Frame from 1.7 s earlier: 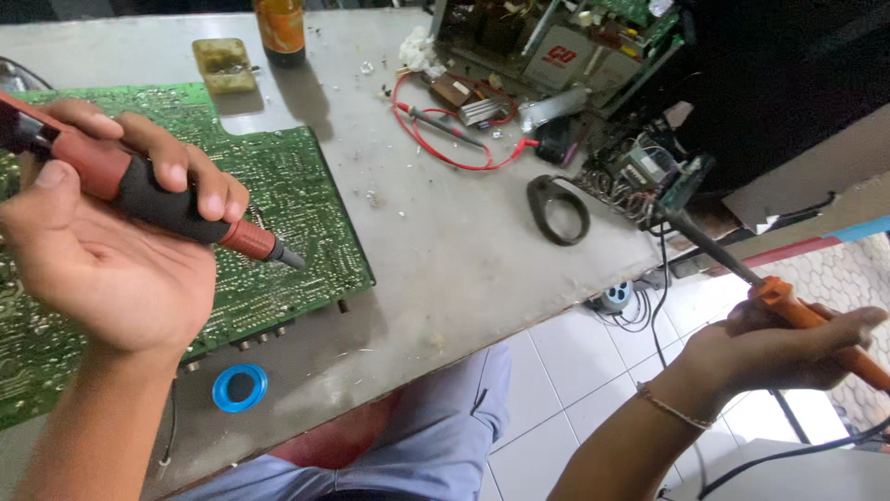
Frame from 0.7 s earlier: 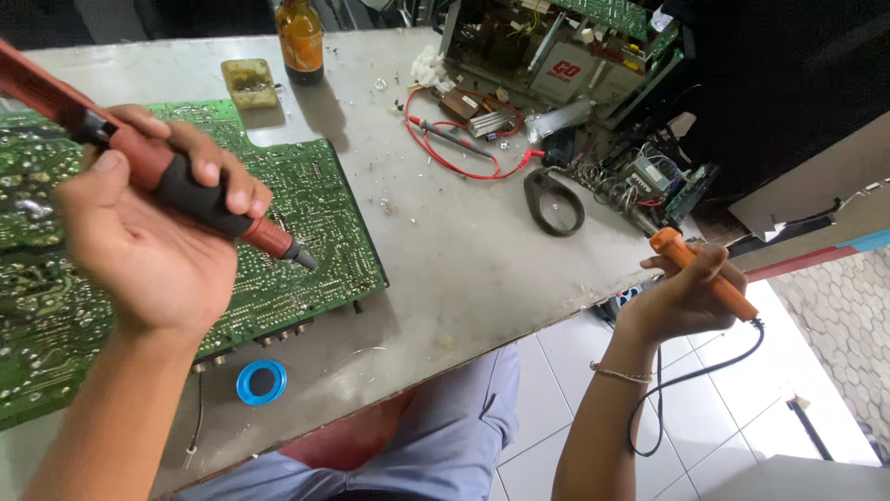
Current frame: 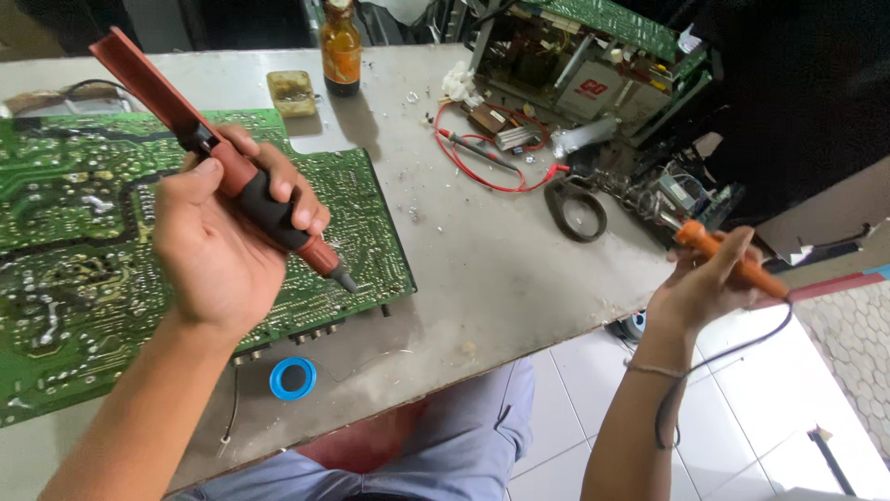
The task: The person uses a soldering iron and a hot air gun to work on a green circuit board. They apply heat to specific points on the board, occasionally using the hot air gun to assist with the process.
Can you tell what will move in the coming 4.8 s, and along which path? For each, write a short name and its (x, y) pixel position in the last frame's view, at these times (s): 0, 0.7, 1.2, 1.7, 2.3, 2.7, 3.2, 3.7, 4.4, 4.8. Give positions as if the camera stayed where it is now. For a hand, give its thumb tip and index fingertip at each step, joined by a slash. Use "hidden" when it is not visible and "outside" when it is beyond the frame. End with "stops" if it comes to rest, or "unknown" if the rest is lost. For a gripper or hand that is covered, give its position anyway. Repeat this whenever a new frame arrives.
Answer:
red and black desoldering pump: (234, 173) (223, 224) (196, 232) (209, 237) (280, 246) (208, 250) (199, 239) (209, 251) (275, 246) (312, 258)
orange-handled soldering iron: (698, 239) (657, 249) stops
small dark grey nozzle sleeve: (345, 280) (200, 374) (189, 372) hidden hidden hidden hidden (125, 426) (206, 427) (326, 337)
left hand: (216, 169)/(251, 155) (221, 200)/(240, 211) (187, 200)/(209, 213) (211, 208)/(232, 219) (288, 214)/(301, 232) (210, 222)/(226, 232) (174, 197)/(202, 223) (186, 205)/(210, 237) (284, 202)/(295, 234) (323, 210)/(331, 243)
right hand: (743, 229)/(732, 243) (340, 337)/(355, 324) (372, 347)/(389, 300) (328, 355)/(352, 358) (334, 401)/(365, 396) (351, 356)/(368, 373) (335, 386)/(360, 370) (336, 350)/(351, 332) (340, 415)/(367, 408) (375, 434)/(363, 445)

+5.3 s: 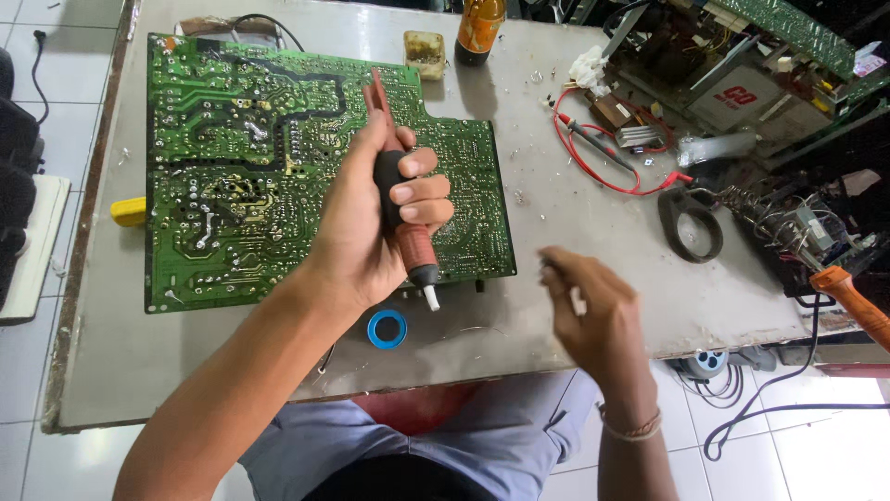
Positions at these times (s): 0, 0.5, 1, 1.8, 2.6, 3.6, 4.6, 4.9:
red and black desoldering pump: (395, 181) (384, 158) (386, 148) (395, 146) (419, 147) (401, 152) (467, 168) (479, 181)
orange-handled soldering iron: (836, 283) (836, 283) (859, 293) (826, 263) (635, 179) (639, 185) (653, 194) (653, 194)
small dark grey nozzle sleeve: (544, 263) (658, 254) (658, 254) (658, 254) hidden hidden hidden hidden
left hand: (383, 115)/(404, 141) (375, 111)/(391, 125) (386, 126)/(390, 107) (389, 142)/(410, 125) (420, 147)/(427, 124) (368, 123)/(413, 171) (487, 183)/(490, 173) (500, 197)/(502, 184)
right hand: (546, 273)/(540, 255) (706, 323)/(753, 306) outside (885, 309)/(865, 287) (638, 171)/(625, 182) (630, 176)/(633, 189) stops

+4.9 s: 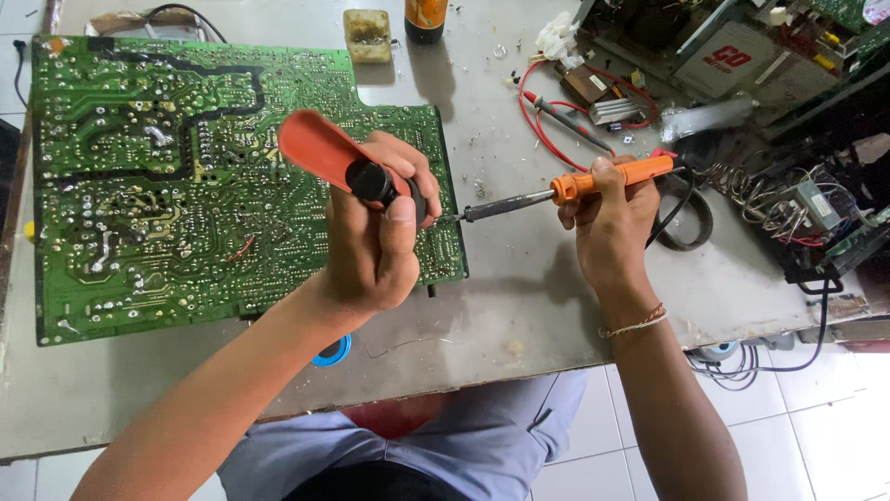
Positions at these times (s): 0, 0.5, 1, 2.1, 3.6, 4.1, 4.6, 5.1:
red and black desoldering pump: (378, 181) (379, 185) (374, 165) (242, 138) (392, 163) (395, 163) (391, 147) (255, 168)
orange-handled soldering iron: (573, 186) (572, 187) (600, 182) (573, 185) (569, 191) (571, 191) (615, 183) (577, 192)
left hand: (403, 198)/(409, 181) (403, 199)/(410, 187) (408, 177)/(413, 180) (177, 77)/(261, 93) (406, 188)/(420, 176) (411, 187)/(422, 168) (421, 188)/(432, 177) (227, 165)/(255, 211)
right hand: (600, 162)/(603, 174) (598, 162)/(601, 169) (629, 161)/(631, 170) (597, 161)/(606, 167) (592, 164)/(600, 175) (596, 164)/(604, 176) (646, 167)/(647, 175) (615, 165)/(618, 171)

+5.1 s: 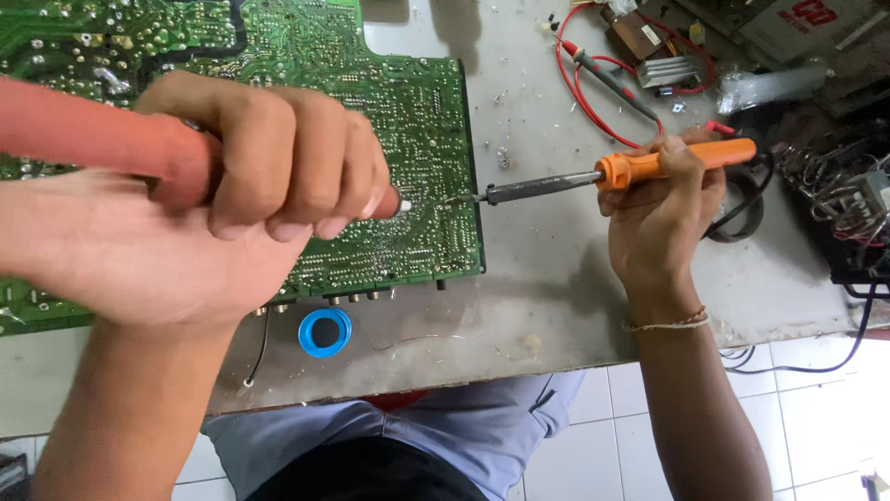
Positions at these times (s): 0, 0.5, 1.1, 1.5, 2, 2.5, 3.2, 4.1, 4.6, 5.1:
red and black desoldering pump: (188, 160) (151, 73) (222, 79) (241, 73) (273, 94) (298, 117) (419, 62) (353, 138) (345, 150) (359, 156)
orange-handled soldering iron: (619, 171) (627, 217) (607, 152) (601, 146) (597, 146) (604, 152) (592, 145) (588, 148) (599, 147) (611, 145)
right hand: (671, 141)/(673, 148) (690, 197)/(689, 214) (652, 114)/(650, 140) (638, 110)/(642, 135) (635, 110)/(627, 138) (639, 117)/(651, 144) (617, 116)/(625, 136) (614, 117)/(625, 139) (626, 116)/(645, 140) (649, 108)/(655, 133)

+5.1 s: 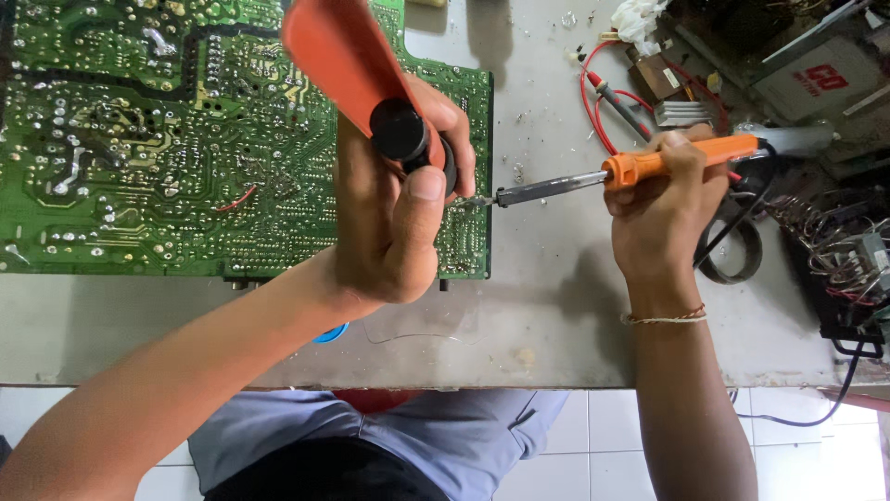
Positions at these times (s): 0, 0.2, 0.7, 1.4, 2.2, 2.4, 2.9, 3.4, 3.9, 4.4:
red and black desoldering pump: (403, 132) (401, 136) (389, 114) (411, 136) (401, 125) (400, 127) (410, 137) (419, 169) (435, 185) (386, 131)
orange-handled soldering iron: (627, 171) (626, 173) (619, 175) (623, 178) (604, 164) (607, 168) (613, 171) (613, 172) (615, 174) (658, 173)
left hand: (434, 168)/(448, 128) (430, 177)/(445, 131) (424, 158)/(424, 158) (434, 169)/(456, 147) (429, 161)/(446, 130) (427, 163)/(445, 131) (438, 176)/(455, 145) (450, 205)/(472, 181) (459, 218)/(479, 186) (441, 217)/(452, 140)
right hand: (668, 140)/(671, 165) (669, 147)/(684, 173) (660, 144)/(674, 170) (663, 147)/(675, 176) (632, 135)/(645, 160) (634, 137)/(650, 161) (648, 146)/(654, 170) (645, 149)/(659, 169) (648, 149)/(664, 172) (700, 149)/(701, 163)

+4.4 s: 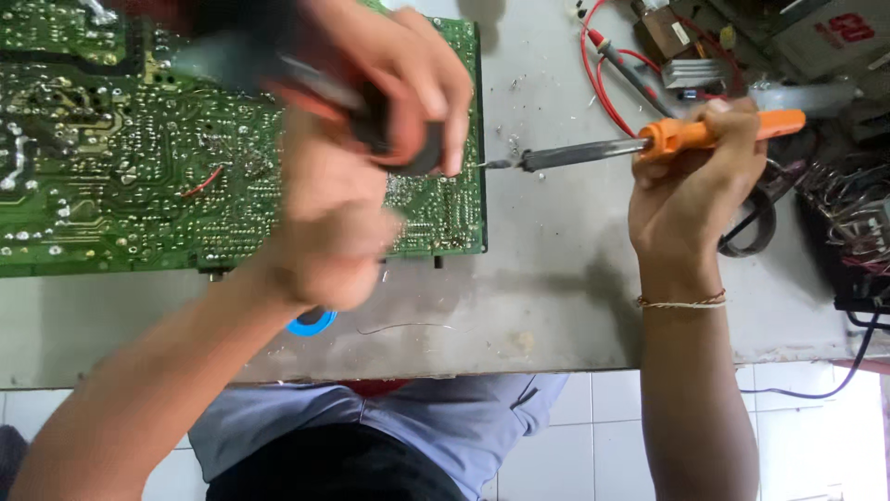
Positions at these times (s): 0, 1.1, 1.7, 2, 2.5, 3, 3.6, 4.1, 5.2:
red and black desoldering pump: (341, 100) (262, 48) (392, 71) (390, 70) (409, 69) (405, 66) (443, 59) (164, 107) (304, 56)
orange-handled soldering iron: (665, 139) (618, 136) (614, 134) (617, 134) (617, 133) (618, 134) (664, 125) (634, 140) (621, 165)
left hand: (415, 201)/(421, 107) (295, 37)/(352, 58) (418, 132)/(431, 55) (411, 124)/(432, 116) (433, 112)/(446, 72) (434, 107)/(449, 79) (461, 95)/(484, 71) (325, 154)/(349, 171) (266, 43)/(347, 74)
right hand: (712, 111)/(713, 127) (649, 100)/(664, 126) (644, 104)/(660, 129) (650, 104)/(663, 128) (653, 102)/(664, 124) (652, 104)/(665, 126) (705, 99)/(715, 117) (684, 111)/(690, 123) (651, 115)/(662, 135)

